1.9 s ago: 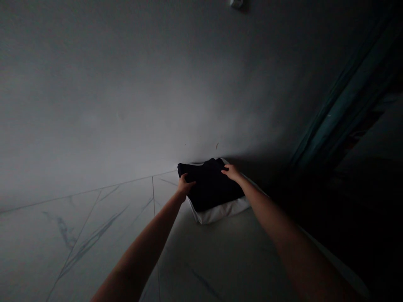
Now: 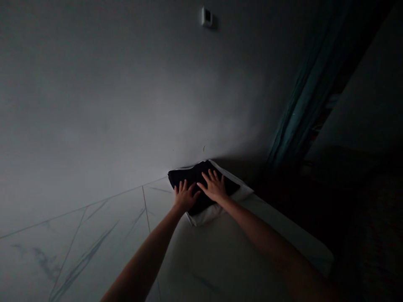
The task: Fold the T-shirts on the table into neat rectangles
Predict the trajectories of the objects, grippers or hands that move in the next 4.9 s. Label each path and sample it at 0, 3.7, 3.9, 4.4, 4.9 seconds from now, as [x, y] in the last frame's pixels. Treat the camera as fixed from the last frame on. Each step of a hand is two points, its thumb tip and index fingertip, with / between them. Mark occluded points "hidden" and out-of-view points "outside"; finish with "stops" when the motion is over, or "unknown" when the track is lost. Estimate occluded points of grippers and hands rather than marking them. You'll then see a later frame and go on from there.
navy T-shirt: [200, 185] [192, 208] outside outside outside
plain white T-shirt: [207, 216] [213, 240] outside hidden hidden
left hand: [196, 190]/[191, 180] [177, 222]/[172, 219] outside unknown
right hand: [198, 183]/[203, 174] outside outside outside outside

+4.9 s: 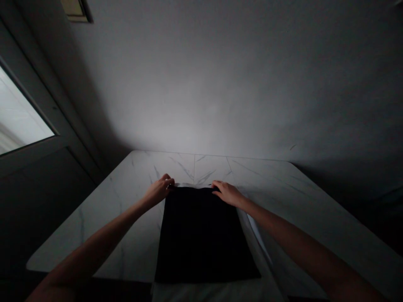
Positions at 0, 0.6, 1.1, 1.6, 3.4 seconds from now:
navy T-shirt: [201, 232] [147, 118] [125, 196] [122, 197] hidden
black T-shirt: hidden [202, 225] [202, 225] [205, 233] [126, 201]
left hand: [173, 189]/[174, 188] [93, 68]/[92, 72] unknown
right hand: [214, 192]/[210, 190] [174, 100]/[171, 96] [134, 245]/[133, 237] [216, 195]/[213, 191] [180, 210]/[176, 207]

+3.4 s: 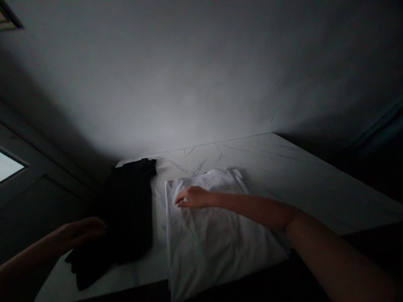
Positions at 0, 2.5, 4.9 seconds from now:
left hand: [111, 224]/[115, 225] [140, 233]/[143, 236] [148, 206]/[151, 205]
right hand: [180, 206]/[176, 204] [213, 185]/[207, 181] [215, 176]/[212, 173]

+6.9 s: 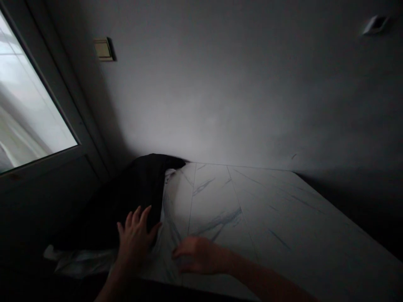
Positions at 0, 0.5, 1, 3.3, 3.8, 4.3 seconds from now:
white T-shirt with dark lettering: [82, 262] [69, 262] [82, 271] stops
black T-shirt with white neck label: [120, 210] [118, 208] [122, 214] [121, 206] [166, 233] [184, 241]
left hand: [148, 222]/[143, 210] [121, 246]/[138, 229] [196, 202]/[195, 188] [162, 195]/[164, 193] [224, 270]/[223, 268] [168, 180]/[166, 177]
right hand: [178, 276]/[171, 262] [225, 237]/[220, 235] [266, 214]/[264, 206] [195, 196]/[192, 201] [198, 193]/[200, 194] [240, 204]/[244, 207]

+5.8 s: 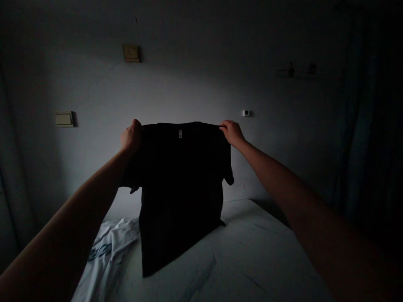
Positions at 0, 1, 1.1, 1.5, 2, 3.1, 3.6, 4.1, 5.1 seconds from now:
black T-shirt with white neck label: [181, 189] [193, 244] [193, 255] outside outside outside outside outside outside
right hand: [219, 129]/[216, 129] [244, 151]/[245, 152] [233, 167]/[234, 168] [216, 211]/[216, 214] [213, 208]/[212, 209] [203, 247]/[201, 236] [251, 264]/[255, 265] [257, 271]/[264, 270] [234, 283]/[234, 262]

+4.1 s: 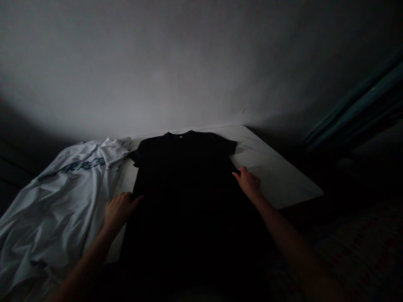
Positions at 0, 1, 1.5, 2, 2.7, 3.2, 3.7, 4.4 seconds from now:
black T-shirt with white neck label: [188, 206] [187, 203] [187, 203] [187, 203] [187, 192] [189, 187] stops
left hand: [140, 197]/[132, 203] [166, 194]/[165, 180] [166, 178]/[165, 167] [168, 142]/[167, 139] [167, 136]/[166, 135] [179, 143]/[181, 139] [171, 142]/[166, 136] [202, 139]/[201, 134]
right hand: [234, 174]/[240, 173] [215, 180]/[217, 169] [207, 168]/[207, 158] [197, 138]/[195, 137] [193, 133]/[193, 132] [182, 142]/[183, 138] [194, 140]/[194, 135] [218, 139]/[219, 134]

